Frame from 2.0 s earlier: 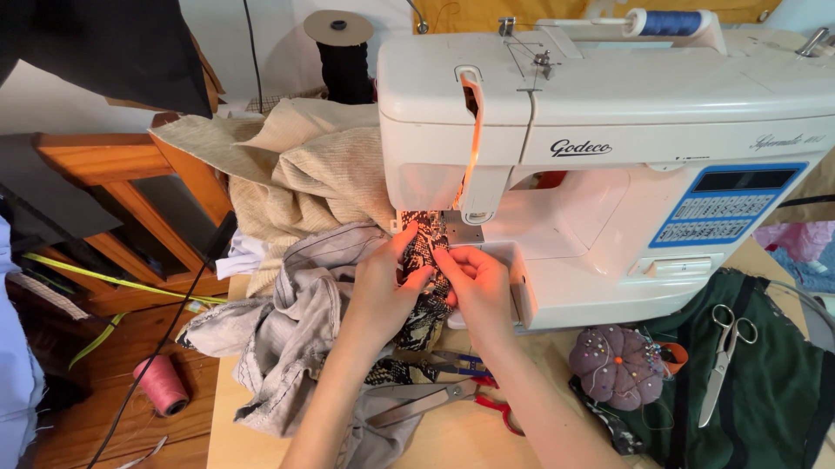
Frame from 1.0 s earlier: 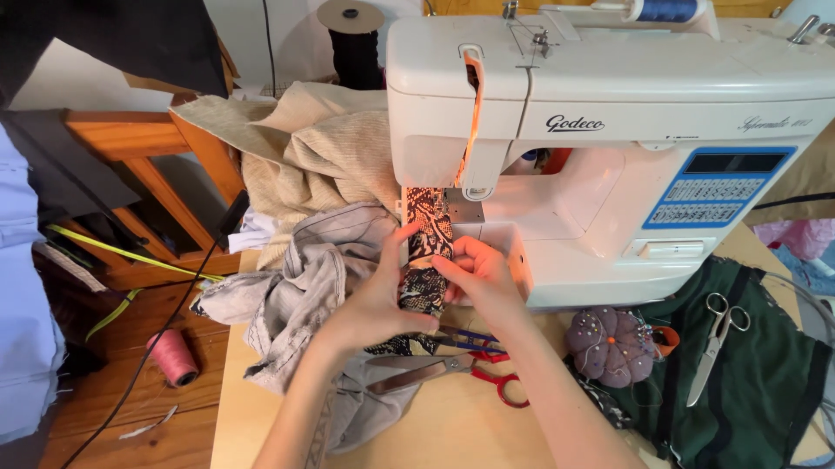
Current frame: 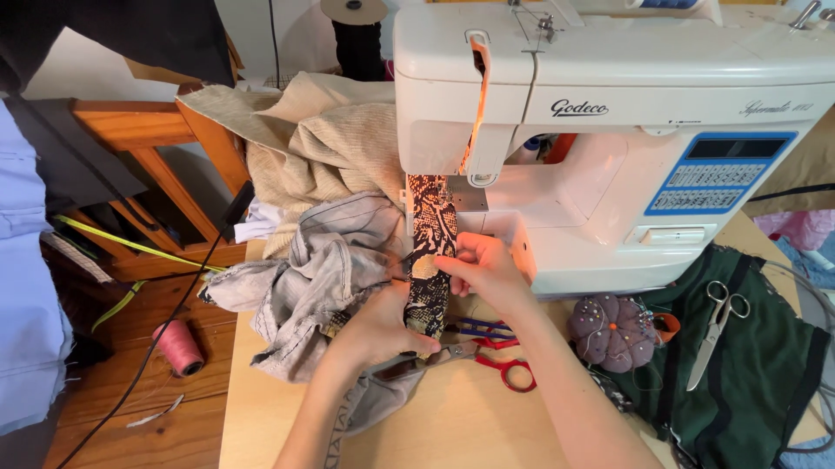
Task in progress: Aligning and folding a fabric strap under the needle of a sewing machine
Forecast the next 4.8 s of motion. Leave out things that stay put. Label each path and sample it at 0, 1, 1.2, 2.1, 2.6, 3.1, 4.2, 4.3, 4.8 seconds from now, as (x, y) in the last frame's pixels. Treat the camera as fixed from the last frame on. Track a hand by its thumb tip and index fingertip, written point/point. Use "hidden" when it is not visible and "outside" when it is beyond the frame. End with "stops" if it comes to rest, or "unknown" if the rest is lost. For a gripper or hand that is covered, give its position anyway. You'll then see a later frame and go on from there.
left hand: (461, 350)/(430, 283) (439, 337)/(431, 309) (438, 318)/(431, 275) (437, 335)/(435, 318) (443, 321)/(434, 299) (421, 263)/(421, 272) (434, 219)/(427, 185) (433, 219)/(426, 186) (450, 227)/(426, 182)

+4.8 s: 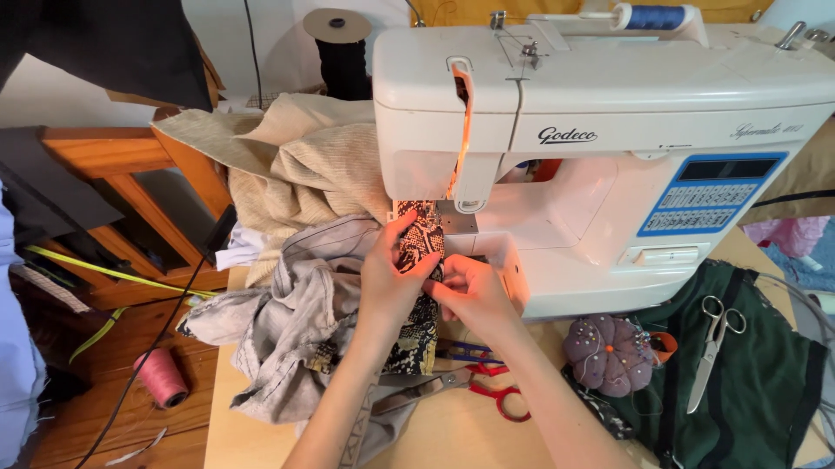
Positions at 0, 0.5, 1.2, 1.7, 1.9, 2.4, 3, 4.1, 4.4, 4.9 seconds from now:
left hand: (438, 254)/(412, 208) (443, 258)/(421, 203) (436, 259)/(425, 208) (438, 258)/(423, 207) (438, 258)/(423, 207) (440, 262)/(420, 204) (462, 295)/(429, 203) (429, 285)/(425, 222) (426, 278)/(421, 217) (417, 262)/(414, 215)
right hand: (422, 283)/(438, 291) (637, 197)/(634, 189) (817, 59)/(786, 47) outside/(800, 39) (828, 109)/(832, 136) (820, 108)/(820, 73) (427, 260)/(433, 277) (439, 268)/(433, 284) (437, 268)/(437, 283) (418, 284)/(426, 277)

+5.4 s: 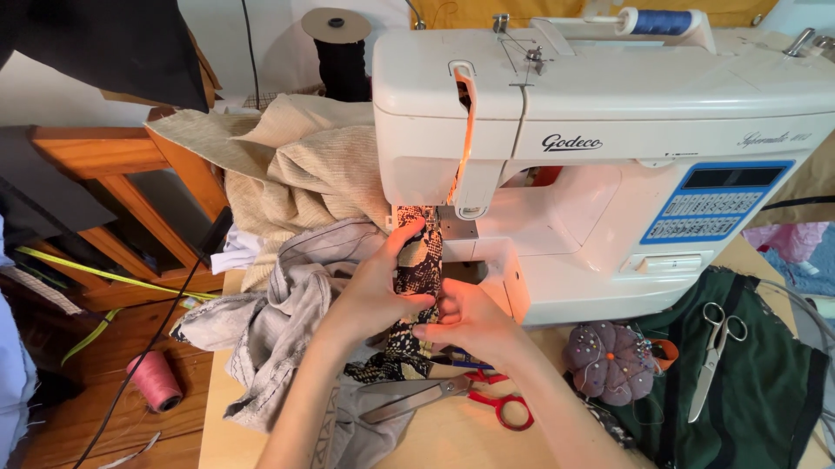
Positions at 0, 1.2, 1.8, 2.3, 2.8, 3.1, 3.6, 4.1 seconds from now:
black and cream patterned fabric strap: (417, 287) (416, 276) (417, 275) stops
left hand: (438, 301)/(426, 220) (439, 277)/(394, 202) (444, 277)/(394, 200) (456, 273)/(386, 194) (436, 279)/(394, 211) (435, 275)/(398, 217) (434, 272)/(394, 209) (430, 272)/(399, 215)
right hand: (411, 334)/(424, 312) (414, 301)/(426, 305) (427, 301)/(424, 295) (432, 304)/(427, 300) (431, 292)/(430, 303) (424, 295)/(425, 296) (426, 294)/(420, 299) (434, 285)/(420, 290)

